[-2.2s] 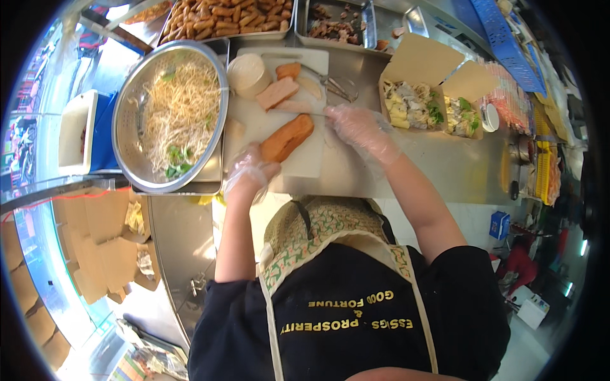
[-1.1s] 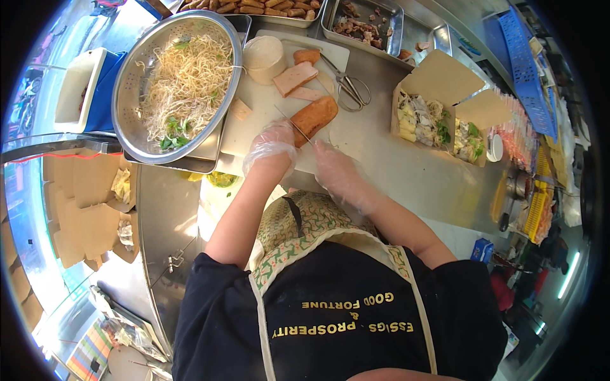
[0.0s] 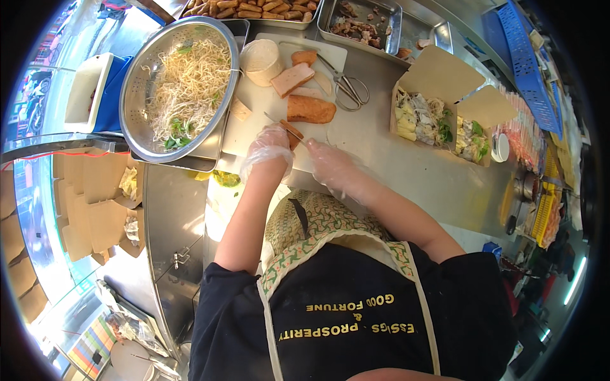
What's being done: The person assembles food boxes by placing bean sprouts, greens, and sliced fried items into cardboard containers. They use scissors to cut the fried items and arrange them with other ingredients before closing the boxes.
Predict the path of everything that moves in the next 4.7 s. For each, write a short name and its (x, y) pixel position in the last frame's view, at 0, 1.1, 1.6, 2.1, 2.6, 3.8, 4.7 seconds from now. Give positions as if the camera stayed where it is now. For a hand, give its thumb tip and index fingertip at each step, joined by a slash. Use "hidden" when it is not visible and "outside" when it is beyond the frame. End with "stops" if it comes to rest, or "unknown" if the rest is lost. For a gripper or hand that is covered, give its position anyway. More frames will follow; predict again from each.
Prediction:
cleaver with black handle: (289, 131) (275, 130) (303, 150) (359, 156) (390, 163) (355, 155) (292, 129)
short chunk of fried sausage: (289, 135) (284, 139) (267, 104) (260, 112) (260, 112) (262, 104) (285, 134)
round fried sausage slices: hidden (301, 131) (301, 131) (295, 141) (419, 129) (428, 119) (428, 119)
left hand: (290, 154)/(276, 136) (286, 158)/(274, 143) (263, 119)/(260, 97) (289, 151)/(292, 133) (410, 124)/(409, 110) (264, 124)/(247, 107) (286, 147)/(271, 127)
right hand: (317, 159)/(316, 152) (300, 162)/(301, 156) (325, 168)/(322, 152) (378, 170)/(378, 151) (431, 132)/(426, 125) (388, 179)/(382, 159) (315, 155)/(316, 154)

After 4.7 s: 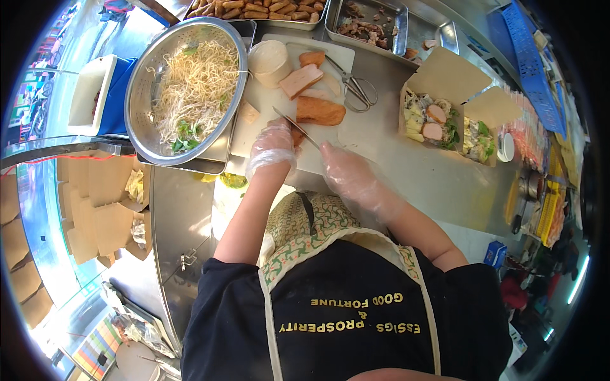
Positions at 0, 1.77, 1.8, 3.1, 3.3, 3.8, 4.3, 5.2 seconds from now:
cleaver with black handle: (300, 130) (304, 158) (307, 163) (321, 171) (321, 171) (321, 171) (307, 160) (300, 115)
short chunk of fried sausage: (295, 136) (276, 100) (278, 102) (273, 97) stops
round fried sausage slices: hidden (297, 132) (297, 132) (469, 138) (471, 143) (477, 139) stops
pale cylindrical pork roll: (270, 63) (270, 63) (270, 63) (270, 63) (270, 63) (274, 59) (267, 57) (276, 130)
left hand: (295, 149)/(280, 129) (276, 113)/(271, 96) (276, 116)/(275, 97) (476, 131)/(467, 123) (477, 137)/(472, 125) (304, 69)/(281, 47) (290, 62)/(262, 43) (271, 137)/(252, 132)
right hand: (325, 156)/(325, 155) (328, 173)/(324, 160) (336, 177)/(331, 165) (467, 145)/(467, 143) (469, 145)/(473, 145) (444, 169)/(446, 160) (367, 176)/(357, 161) (338, 141)/(331, 126)

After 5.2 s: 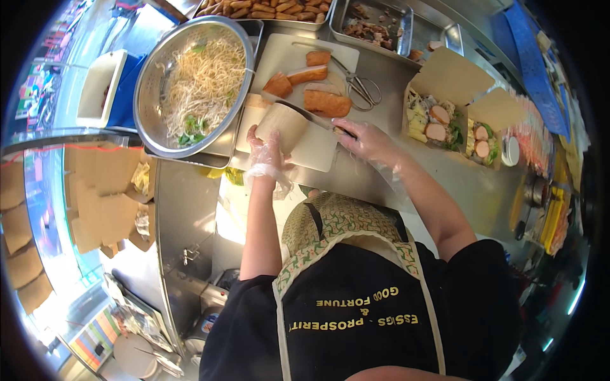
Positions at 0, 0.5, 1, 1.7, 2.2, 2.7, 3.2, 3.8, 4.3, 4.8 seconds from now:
cleaver with black handle: (307, 114) (297, 123) (298, 134) (293, 142) (355, 140) (307, 115) (305, 133) (265, 120) (264, 84) (268, 87)
pale cylindrical pork roll: (281, 128) (281, 130) (282, 135) (280, 73) (286, 46) stops
pale pink pork roll slices: hidden hidden hidden (308, 110) (296, 113) (295, 130) (297, 129) (282, 121) (272, 115) (279, 118)
left hand: (276, 134)/(257, 128) (276, 119)/(257, 126) (281, 125)/(259, 129) (294, 93)/(270, 51) (297, 116)/(288, 72) (303, 148)/(278, 113) (301, 150)/(278, 119) (278, 129)/(259, 106) (287, 103)/(276, 95) (293, 104)/(283, 100)
right hand: (341, 139)/(335, 124) (329, 150)/(330, 147) (327, 157)/(329, 153) (321, 156)/(324, 161) (374, 172)/(375, 178) (334, 142)/(339, 141) (331, 162)/(331, 155) (303, 148)/(301, 146) (322, 144)/(323, 143) (319, 134)/(321, 136)

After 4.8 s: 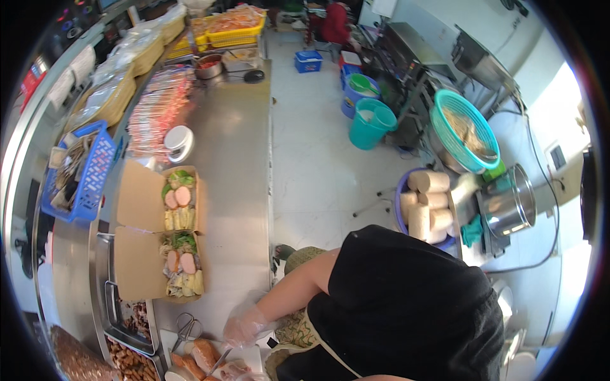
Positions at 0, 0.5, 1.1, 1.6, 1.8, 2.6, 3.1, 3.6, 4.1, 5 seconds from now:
cleaver with black handle: (218, 363) (226, 354) (236, 342) (236, 344) (237, 342) (246, 348) (244, 352) (244, 355) (247, 355) (255, 318)
pale pink pork roll slices: hidden outside outside outside outside outside (243, 377) (245, 378) (244, 376) (233, 370)
left hand: (222, 359)/(222, 362) (236, 363)/(231, 367) (234, 362)/(233, 362) (235, 352)/(234, 361) (243, 352)/(239, 364) (245, 368)/outside (257, 362)/(242, 379) (258, 364)/(243, 377) (260, 364)/(245, 375) (252, 379)/outside
right hand: (235, 347)/(236, 343) (236, 352)/(240, 346) (243, 342)/(241, 340) (243, 344)/(244, 337) (243, 339)/(242, 334) (255, 347)/(251, 342) (251, 360)/(249, 354) (252, 356)/(252, 350) (255, 358)/(257, 352) (249, 314)/(240, 324)

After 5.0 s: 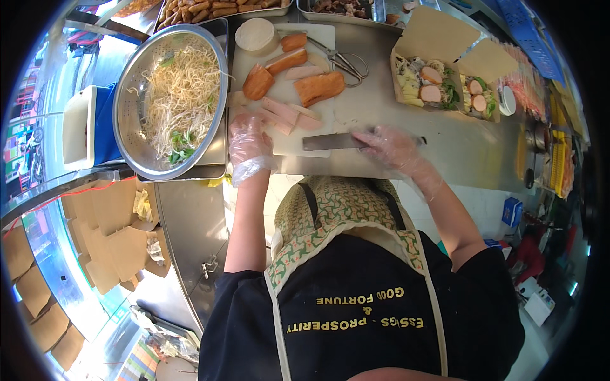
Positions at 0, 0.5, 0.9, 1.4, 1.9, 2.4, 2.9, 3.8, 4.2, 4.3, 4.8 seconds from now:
cleaver with black handle: (335, 142) (358, 148) stops
pale pink pork roll slices: (303, 116) (280, 112) (334, 85) (403, 74) (413, 78) stops
pale pink pork roll slices: (278, 114) (278, 114) (278, 114) (278, 114) (278, 114) (285, 123) (466, 91) stops
fried spring rolls: hidden hidden hidden hidden hidden hidden hidden hidden outside outside (444, 80)
left hand: (262, 136)/(257, 117) (274, 132)/(277, 121) (315, 100)/(301, 85) (397, 81)/(386, 68) (302, 88)/(287, 87) (288, 121)/(277, 121) (459, 90)/(450, 83) outside (230, 11)/(231, 2) (230, 6)/outside (441, 91)/(438, 80)
right hand: (365, 149)/(352, 135) (298, 122)/(296, 117) (357, 98)/(358, 90) (414, 77)/(415, 75) (345, 125)/(340, 116) (309, 128)/(309, 124) (474, 94)/(471, 87) (462, 103)/(460, 99) (429, 92)/(426, 87) (437, 91)/(434, 86) (451, 93)/(445, 87)

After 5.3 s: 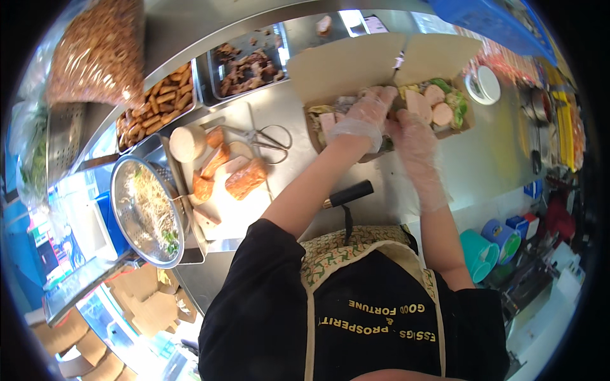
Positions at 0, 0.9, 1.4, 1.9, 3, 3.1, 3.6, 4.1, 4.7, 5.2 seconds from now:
fried spring rolls: hidden (178, 84) (337, 124) (449, 101) hidden hidden hidden hidden hidden hidden
left hand: (383, 121)/(384, 102) (184, 97)/(183, 81) (325, 131)/(336, 106) (446, 100)/(443, 93) (156, 67)/(93, 62) (155, 72)/(101, 60) (148, 77)/(104, 64) (143, 82)/(102, 69) (74, 60)/(141, 1) unknown
right hand: (392, 121)/(399, 119) (363, 160)/(363, 154) (355, 134)/(353, 121) (457, 109)/(459, 107) unknown

